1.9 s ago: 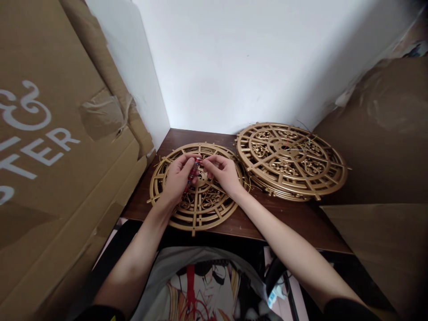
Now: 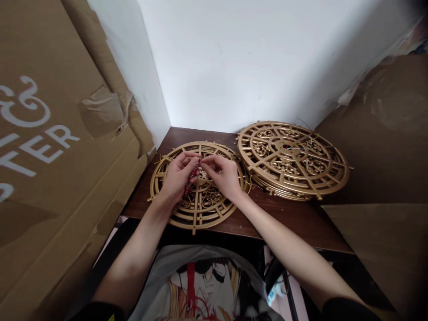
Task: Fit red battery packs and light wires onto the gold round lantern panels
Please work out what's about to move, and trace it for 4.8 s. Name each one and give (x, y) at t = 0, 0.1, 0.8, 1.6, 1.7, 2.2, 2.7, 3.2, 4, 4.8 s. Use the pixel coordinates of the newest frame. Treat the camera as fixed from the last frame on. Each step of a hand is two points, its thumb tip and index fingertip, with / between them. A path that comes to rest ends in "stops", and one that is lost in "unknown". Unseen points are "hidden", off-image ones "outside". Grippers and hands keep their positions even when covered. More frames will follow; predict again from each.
red cylindrical battery pack: (190, 180) (189, 180) (189, 169) (183, 168) stops
left hand: (203, 160)/(201, 158) (203, 160)/(201, 159) (189, 152)/(190, 154) (177, 152)/(178, 153) (176, 153)/(179, 153) (176, 153)/(178, 155) (176, 154)/(176, 156) stops
right hand: (202, 165)/(200, 165) (202, 165)/(201, 165) (195, 179)/(198, 181) (194, 183)/(196, 186) (194, 183)/(195, 186) (194, 182)/(196, 186) (196, 183)/(201, 189) (196, 184)/(201, 190) (193, 184)/(198, 190) (192, 185)/(196, 190)

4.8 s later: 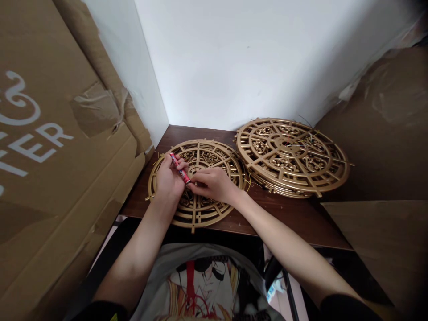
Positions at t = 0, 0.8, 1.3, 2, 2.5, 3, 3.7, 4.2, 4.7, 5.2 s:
right hand: (190, 183)/(195, 189) (193, 183)/(198, 189) (195, 183)/(200, 189) (192, 182)/(199, 189) (193, 183)/(201, 190) (193, 184)/(198, 190) (191, 183)/(199, 190) (190, 185)/(196, 190) (190, 186)/(197, 192) (195, 169)/(195, 173)

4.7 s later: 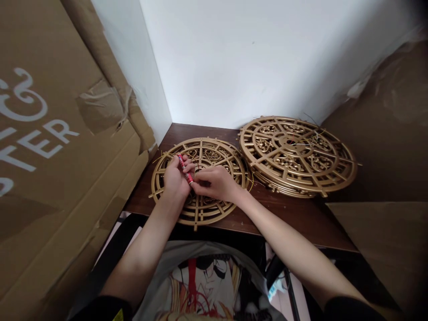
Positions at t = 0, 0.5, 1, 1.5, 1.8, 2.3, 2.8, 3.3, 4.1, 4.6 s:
red cylindrical battery pack: (185, 169) (182, 171) (185, 175) (182, 168) (188, 151) (190, 155) stops
left hand: (179, 155)/(181, 157) (178, 154)/(179, 156) (192, 156)/(191, 156) (201, 150)/(197, 152) (205, 137)/(203, 140) (205, 139)/(204, 141) (203, 142)/(204, 139) stops
right hand: (193, 184)/(200, 190) (198, 167)/(198, 171) (203, 156)/(200, 160) (204, 150)/(204, 154) (204, 141)/(204, 147) (204, 139)/(203, 142) (204, 141)/(205, 143) stops

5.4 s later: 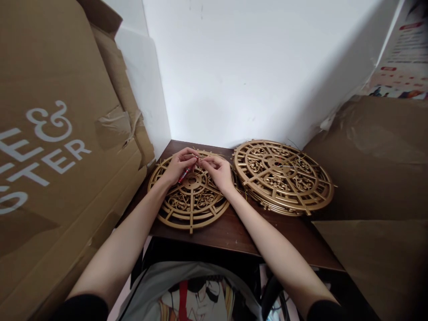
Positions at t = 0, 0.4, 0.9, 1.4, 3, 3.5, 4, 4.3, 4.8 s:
red cylindrical battery pack: (187, 171) (187, 170) (189, 167) (190, 168) (192, 180) (194, 176) (201, 179) (198, 176) (199, 180)
left hand: (199, 160)/(198, 157) (195, 157)/(191, 155) (192, 154)/(188, 154) (193, 154)/(189, 155) (199, 162)/(195, 160) (199, 162)/(195, 161) stops
right hand: (201, 162)/(201, 163) (189, 179)/(188, 181) (192, 181)/(197, 187) (192, 181)/(198, 186) (205, 170)/(189, 163) unknown

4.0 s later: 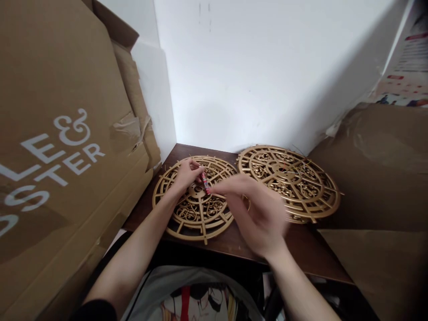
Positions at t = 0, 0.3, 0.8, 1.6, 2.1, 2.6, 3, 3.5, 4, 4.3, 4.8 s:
red cylindrical battery pack: (205, 183) (203, 180) (204, 184) (188, 186) (195, 174) (192, 173) (191, 174) (189, 181) (188, 185) (188, 183) (186, 182)
left hand: (206, 168)/(199, 167) (204, 167)/(197, 167) (206, 168)/(200, 168) (203, 167)/(204, 168) (208, 175)/(206, 178) (204, 173)/(203, 172) (205, 172)/(203, 171) (206, 172)/(203, 170) (206, 171)/(204, 170) (208, 173)/(205, 172) (203, 167)/(200, 168)
right hand: (230, 196)/(212, 199) (197, 184)/(203, 180) (208, 175)/(204, 177) (210, 175)/(207, 173) (214, 175)/(209, 170) (213, 189)/(200, 199) (213, 186)/(197, 192) (205, 183)/(198, 184) (207, 178)/(202, 175) (212, 175)/(209, 169) (213, 173)/(213, 168)

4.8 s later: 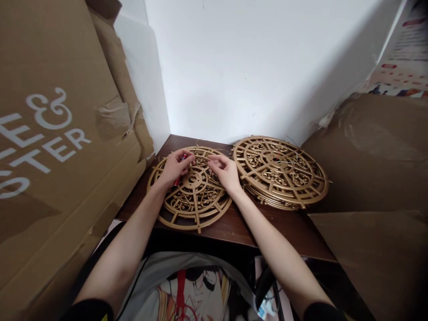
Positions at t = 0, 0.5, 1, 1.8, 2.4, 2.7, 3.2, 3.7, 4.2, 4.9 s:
red cylindrical battery pack: (180, 172) (182, 174) (189, 167) (191, 171) (186, 167) (182, 168) (186, 170) (188, 170) (187, 170) (184, 171)
thin gold light wire: (202, 160) (202, 162) (205, 162) (207, 160) (200, 163) (201, 159) (204, 160) (204, 161) (202, 161) (195, 166)
left hand: (197, 157)/(194, 158) (200, 163)/(198, 163) (203, 168)/(203, 170) (201, 164)/(201, 165) (190, 163)/(190, 153) (187, 155)/(182, 145) (201, 161)/(198, 159) (202, 165)/(202, 155) (201, 163)/(201, 158) (191, 154)/(190, 151)
right hand: (208, 163)/(207, 159) (206, 164)/(205, 157) (207, 161)/(207, 163) (212, 158)/(211, 159) (204, 165)/(204, 167) (206, 162)/(205, 164) (206, 161)/(206, 164) (205, 162)/(206, 165) (204, 164)/(205, 165) (198, 170)/(197, 170)

